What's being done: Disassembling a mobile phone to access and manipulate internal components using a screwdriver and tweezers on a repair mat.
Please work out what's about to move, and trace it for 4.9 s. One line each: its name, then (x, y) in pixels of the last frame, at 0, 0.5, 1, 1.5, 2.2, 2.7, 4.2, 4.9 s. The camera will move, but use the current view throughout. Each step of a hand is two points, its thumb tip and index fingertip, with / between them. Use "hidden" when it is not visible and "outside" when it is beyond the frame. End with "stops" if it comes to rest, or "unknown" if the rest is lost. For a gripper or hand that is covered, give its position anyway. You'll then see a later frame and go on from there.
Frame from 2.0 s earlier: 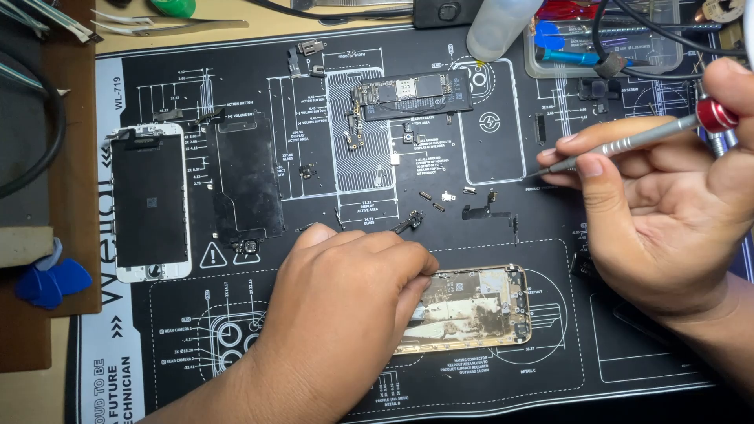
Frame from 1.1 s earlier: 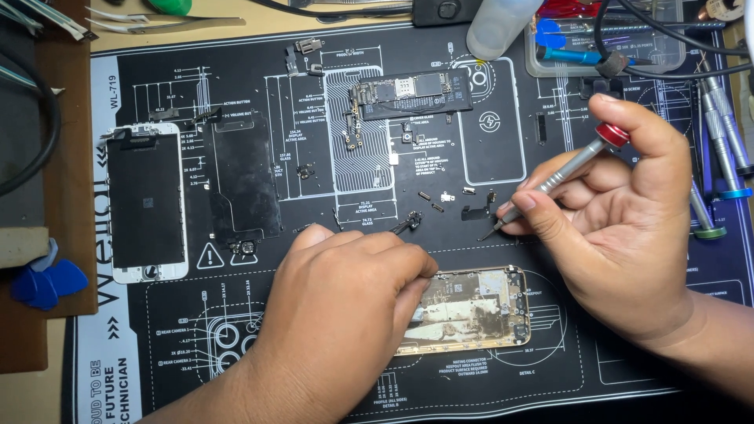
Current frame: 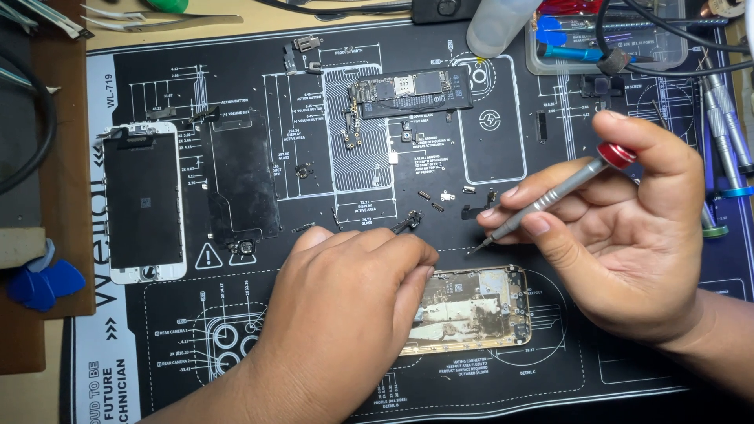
silver precision screwdriver with red cap: (554, 196) (552, 224) (550, 228) (553, 229) (542, 235) (548, 228) (562, 257) (521, 272)
right hand: (536, 220)/(602, 129) (526, 247)/(609, 181) (522, 248)/(605, 192) (525, 249)/(609, 192) (513, 256)/(591, 200) (522, 251)/(603, 188) (544, 279)/(662, 221) (508, 288)/(571, 248)

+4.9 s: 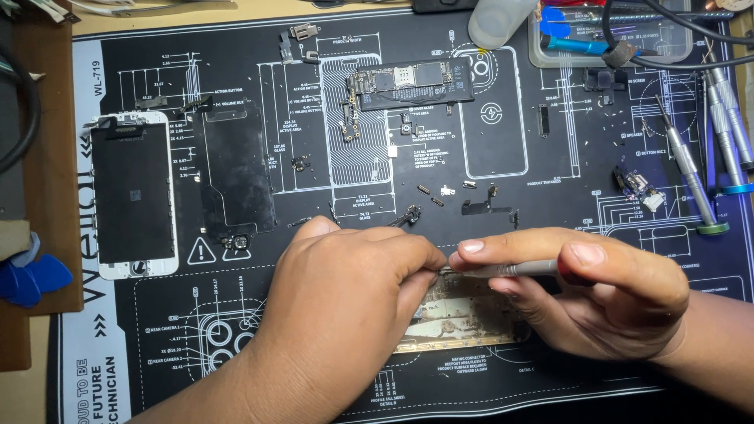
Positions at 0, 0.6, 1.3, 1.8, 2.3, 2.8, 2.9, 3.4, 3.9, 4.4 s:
silver precision screwdriver with red cap: (524, 269) (518, 267) (517, 282) (516, 268) (510, 280) (505, 277) (504, 277) (505, 290) (505, 294) (504, 299)
left hand: (429, 274)/(437, 271) (430, 276)/(438, 267) (433, 272)/(429, 282) (435, 275)/(426, 286) (437, 274)/(424, 289) (412, 317)/(430, 290) (421, 320)/(436, 288) (433, 299)/(442, 276) (433, 289)/(434, 301) (425, 287)/(428, 302)
right hand: (510, 285)/(577, 244) (509, 283)/(574, 243) (506, 292)/(559, 269) (489, 281)/(572, 247) (486, 286)/(542, 270) (495, 286)/(545, 275) (494, 288)/(546, 275) (523, 302)/(473, 272) (503, 302)/(466, 261) (533, 323)/(465, 276)

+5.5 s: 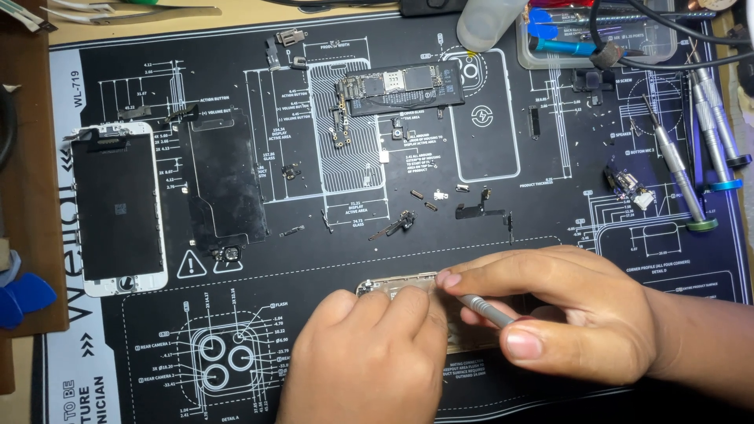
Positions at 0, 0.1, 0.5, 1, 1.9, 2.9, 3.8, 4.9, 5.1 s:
silver precision screwdriver with red cap: (488, 311) (491, 307) (486, 308) (490, 306) (491, 303) (481, 273) (483, 281) (497, 273) (503, 271)
left hand: (416, 309)/(423, 325) (424, 303)/(431, 290) (422, 305)/(430, 300) (415, 310)/(423, 333) (416, 305)/(427, 305) (442, 298)/(427, 319) (426, 310)/(429, 307) (411, 282)/(395, 297) (407, 281)/(393, 294)
right hand: (513, 343)/(454, 282) (516, 333)/(460, 283) (511, 340)/(458, 281) (517, 323)/(455, 274) (499, 310)/(462, 253) (472, 287)/(505, 263) (488, 297)/(510, 280) (485, 286)/(536, 247) (488, 285)/(545, 243)

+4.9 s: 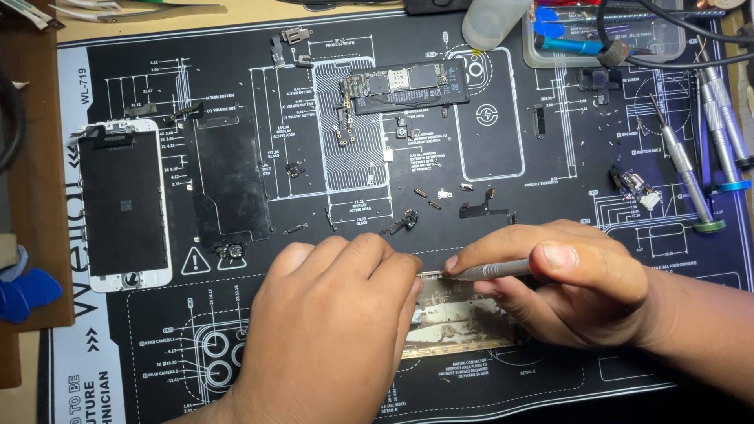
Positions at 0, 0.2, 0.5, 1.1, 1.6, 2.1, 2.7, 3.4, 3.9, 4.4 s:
silver precision screwdriver with red cap: (502, 270) (508, 268) (519, 255) (528, 248) (521, 258) (535, 254) (509, 331) (477, 329) (500, 318) (498, 323)
left hand: (415, 279)/(398, 294) (411, 278)/(397, 291) (430, 271)/(402, 299) (410, 268)/(416, 292) (428, 275)/(426, 300) (425, 275)/(423, 306) (399, 280)/(407, 297) (404, 276)/(408, 296) (402, 281)/(410, 302) (416, 282)/(421, 305)
right hand: (489, 283)/(542, 244) (493, 282)/(552, 240) (498, 279)/(573, 231) (507, 267)/(587, 218) (503, 280)/(573, 224) (518, 274)/(599, 228) (464, 298)/(472, 275) (465, 287)/(454, 272) (466, 297)/(471, 275) (486, 300)/(461, 272)

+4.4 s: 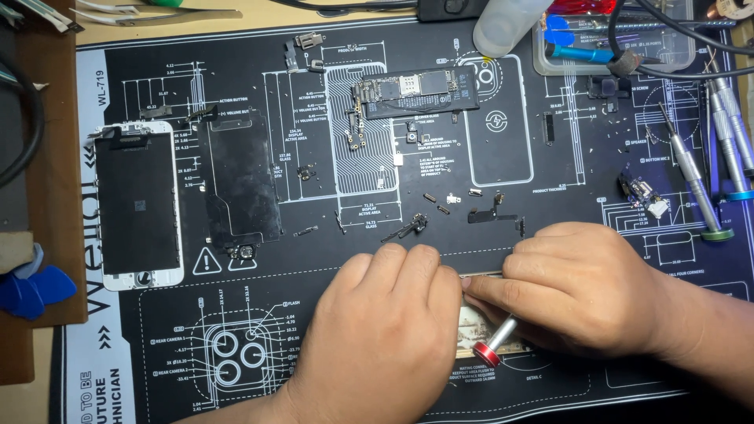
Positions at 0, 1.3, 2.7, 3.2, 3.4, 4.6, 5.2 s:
silver precision screwdriver with red cap: (507, 329) (507, 323) (533, 270) (512, 304) (516, 306) (525, 313) (525, 311)
left hand: (426, 287)/(429, 309) (441, 290)/(436, 297) (429, 283)/(433, 294) (434, 281)/(435, 297) (426, 284)/(433, 299) (429, 286)/(431, 299) (445, 283)/(435, 299)
right hand: (494, 305)/(469, 277) (493, 309)/(471, 282) (493, 290)/(588, 244) (515, 319)/(473, 273) (556, 330)/(493, 283) (556, 344)/(500, 294) (543, 334)/(491, 294)

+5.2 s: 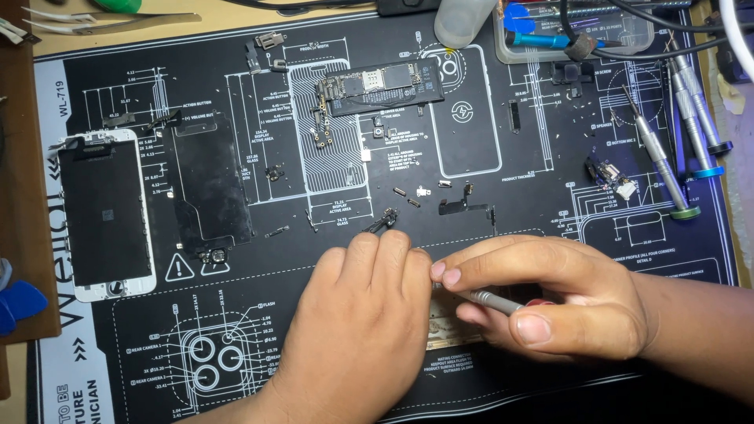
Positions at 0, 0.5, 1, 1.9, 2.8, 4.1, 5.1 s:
silver precision screwdriver with red cap: (491, 300) (500, 293) (533, 288) (534, 269) (565, 256) (564, 243) (542, 213)
left hand: (415, 277)/(408, 293) (404, 280)/(406, 294) (380, 281)/(388, 289) (384, 276)/(392, 291) (391, 270)/(392, 267) (401, 252)/(407, 239) (401, 258)/(399, 255)
right hand: (510, 322)/(458, 285) (475, 300)/(521, 297) (491, 297)/(575, 282) (499, 290)/(595, 254) (521, 271)/(648, 237) (525, 260)/(638, 218) (510, 237)/(599, 157)

